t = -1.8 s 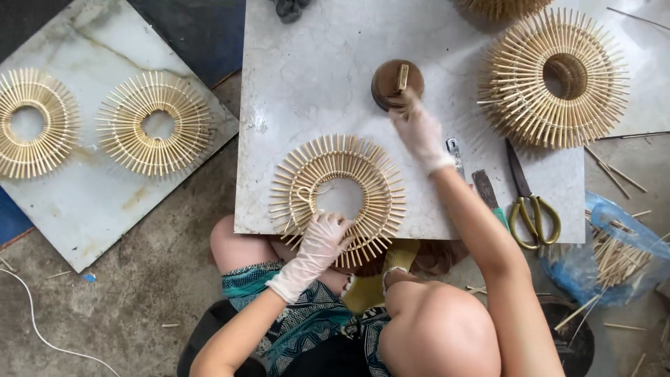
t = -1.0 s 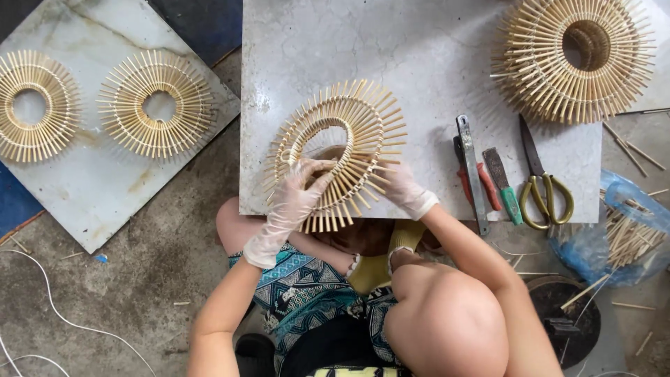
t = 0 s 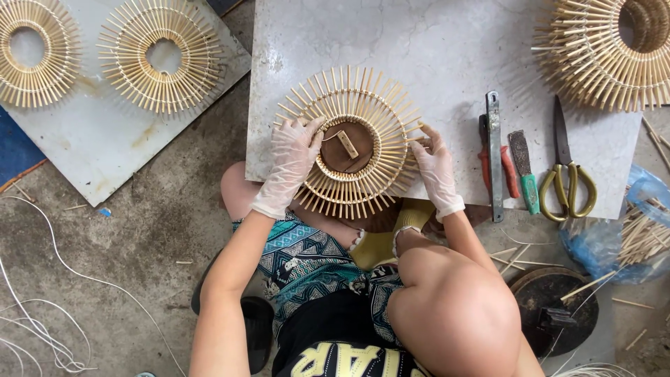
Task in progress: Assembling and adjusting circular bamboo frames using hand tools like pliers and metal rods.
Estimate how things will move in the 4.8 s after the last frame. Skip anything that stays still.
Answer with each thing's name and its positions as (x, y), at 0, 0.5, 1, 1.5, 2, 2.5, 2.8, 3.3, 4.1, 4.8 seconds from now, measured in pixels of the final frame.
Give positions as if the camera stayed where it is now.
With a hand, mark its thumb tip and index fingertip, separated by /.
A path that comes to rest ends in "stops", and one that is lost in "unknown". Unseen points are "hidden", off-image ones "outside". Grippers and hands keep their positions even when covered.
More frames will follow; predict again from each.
circular bamboo spoke frame: (349, 143) (344, 141) (342, 135) (338, 134) (338, 137) (338, 137) (341, 137) (339, 143) (344, 132) (340, 124)
round wooden disc with handle: (347, 148) (351, 142) (353, 134) (348, 134) (351, 138) (351, 137) (352, 135) (348, 145) (352, 134) (347, 127)
flat metal bar: (494, 157) (494, 157) (494, 157) (494, 157) (494, 157) (494, 157) (494, 157) (494, 157) (499, 136) (424, 160)
left hand: (322, 135)/(322, 116) (361, 158)/(345, 126) (361, 150)/(345, 128) (352, 150)/(345, 122) (357, 152)/(340, 118) (359, 152)/(339, 118) (358, 152)/(339, 118) (376, 169)/(353, 116) (350, 140)/(345, 114) (373, 146)/(338, 110)
right hand: (412, 143)/(420, 125) (409, 140)/(417, 123) (408, 131)/(414, 114) (399, 125)/(424, 96) (345, 118)/(365, 57) (345, 114)/(362, 49) (346, 112)/(363, 49) (380, 107)/(400, 78) (480, 142)/(499, 127) (397, 154)/(396, 127)

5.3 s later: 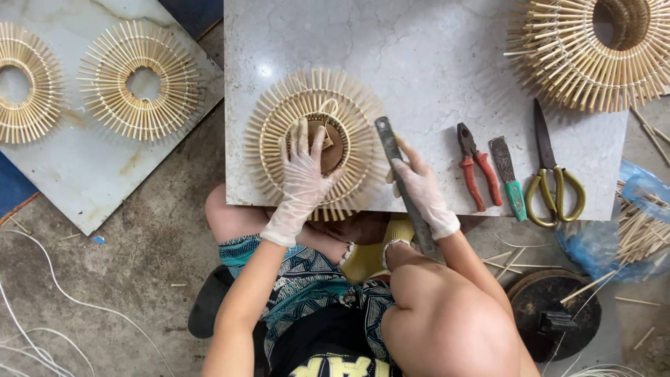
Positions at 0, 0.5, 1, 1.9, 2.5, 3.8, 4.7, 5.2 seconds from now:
flat metal bar: (406, 186) (407, 175) (403, 164) (399, 188) (418, 198) (405, 185) (406, 181) (407, 176)
left hand: (347, 170)/(317, 128) (349, 176)/(307, 130) (332, 167)/(323, 117) (338, 154)/(319, 117) (342, 156)/(314, 108) (343, 142)/(317, 103) (341, 154)/(330, 115) (341, 149)/(326, 112)
right hand: (392, 165)/(391, 140) (394, 156)/(393, 134) (388, 137)/(383, 115) (393, 161)/(394, 140) (412, 170)/(410, 148) (393, 160)/(395, 140) (393, 157)/(393, 135) (392, 152)/(391, 132)

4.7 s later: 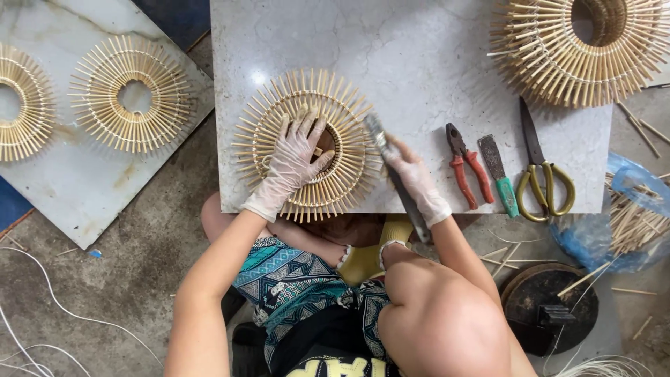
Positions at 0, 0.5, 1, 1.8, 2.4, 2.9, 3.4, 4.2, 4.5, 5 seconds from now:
flat metal bar: (398, 178) (398, 173) (402, 171) (408, 163) (412, 172) (410, 172) (409, 165) (420, 165) (411, 174) (417, 173)
right hand: (385, 154)/(384, 133) (383, 150)/(381, 130) (389, 149)/(385, 129) (394, 140)/(390, 119) (398, 151)/(398, 130) (397, 149)/(394, 131) (394, 142)/(394, 121) (406, 141)/(408, 121) (402, 150)/(401, 129) (404, 150)/(404, 130)

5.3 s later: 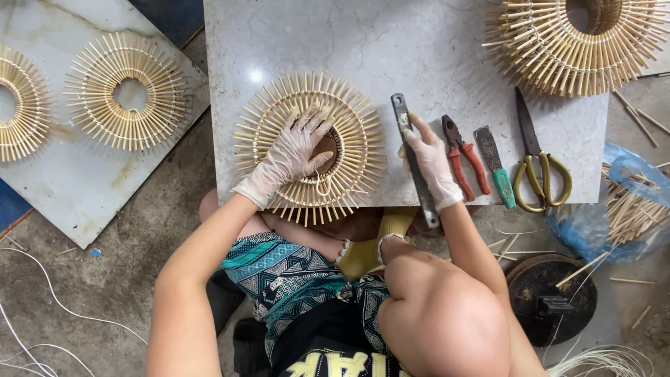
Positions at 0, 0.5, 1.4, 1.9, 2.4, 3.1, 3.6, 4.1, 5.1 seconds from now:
round wooden disc with handle: (322, 150) (322, 151) (328, 139) (329, 133) (332, 135) (332, 137) (333, 136) (329, 139) (326, 133)
flat metal bar: (416, 161) (403, 143) (419, 167) (411, 179) (415, 180) (389, 97) (403, 61) (413, 164) (414, 153)
left hand: (329, 155)/(328, 118) (330, 158)/(328, 119) (343, 146)/(317, 103) (347, 131)/(322, 96) (346, 142)/(339, 106) (346, 144)/(340, 108) (345, 141)/(337, 107) (343, 145)/(338, 108) (342, 138)/(332, 104)
right hand: (403, 139)/(405, 117) (383, 127)/(382, 108) (408, 140)/(407, 121) (395, 154)/(395, 134) (401, 156)/(402, 137) (375, 106)/(383, 105) (393, 74)/(400, 69) (397, 145)/(399, 118) (394, 138)/(395, 114)

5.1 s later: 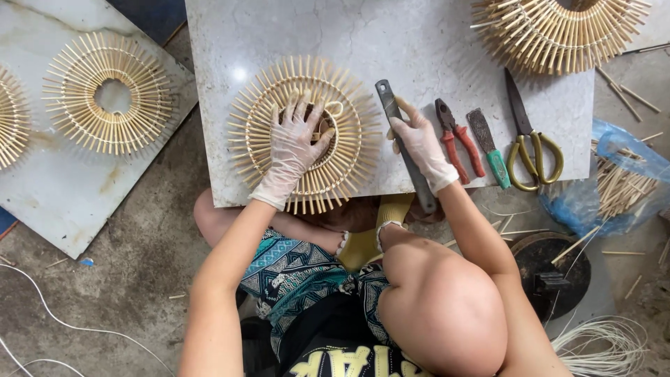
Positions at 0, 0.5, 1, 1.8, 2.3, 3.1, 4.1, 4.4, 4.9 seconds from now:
circular bamboo spoke frame: (304, 134) (297, 132) (306, 136) (312, 139) (313, 143) (324, 149) stops
round wooden disc with handle: (317, 131) (313, 135) (320, 135) (325, 140) (323, 140) (325, 151) (329, 149) stops
flat metal bar: (406, 147) (400, 153) (409, 164) (408, 160) (415, 124) (416, 113) stops
left hand: (333, 135)/(322, 101) (330, 160)/(322, 109) (336, 151)/(308, 101) (347, 159)/(329, 109) (332, 144)/(302, 104) (313, 99)/(297, 89) (278, 125)/(277, 125) (272, 143)/(265, 122) (279, 138)/(284, 107)
right hand: (386, 133)/(385, 109) (384, 133)/(382, 111) (391, 145)/(392, 120) (390, 140)/(391, 115) (407, 131)/(422, 95) (320, 100)/(337, 88) (341, 84)/(343, 76) (333, 89)/(338, 79) (310, 97)/(329, 87)

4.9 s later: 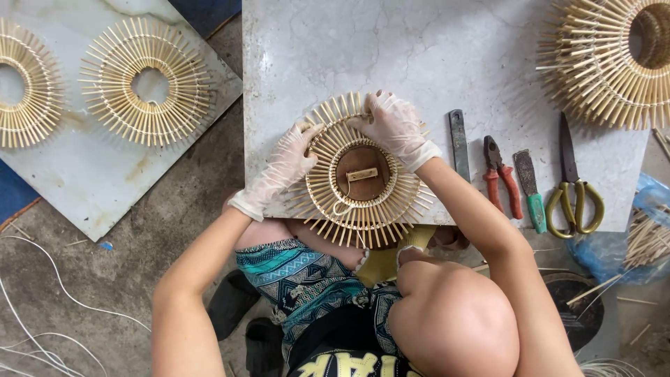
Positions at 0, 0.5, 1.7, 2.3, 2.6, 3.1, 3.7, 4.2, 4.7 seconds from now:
circular bamboo spoke frame: (360, 171) (356, 173) (345, 160) (343, 153) (343, 150) (343, 143) (346, 143) (365, 152) (359, 151)
round wooden disc with handle: (362, 174) (358, 175) (354, 162) (352, 154) (352, 149) (352, 143) (354, 142) (378, 152) (370, 151)
flat metal bar: (460, 147) (460, 147) (443, 159) (442, 154) (434, 153) (440, 194) (442, 196) (460, 213) (455, 206)
left hand: (311, 154)/(321, 124) (312, 152)/(322, 124) (363, 178)/(357, 132) (367, 167)/(348, 121) (365, 163)/(350, 121) (361, 153)/(351, 114) (357, 149)/(339, 114) (384, 171)/(380, 124) (374, 154)/(369, 122)
right hand: (351, 120)/(371, 112) (354, 122)/(376, 115) (433, 157)/(431, 135) (437, 151)/(433, 132) (427, 152)/(424, 133) (421, 172)/(428, 139) (423, 175)/(429, 145) (442, 188)/(451, 160) (435, 181)/(443, 152)

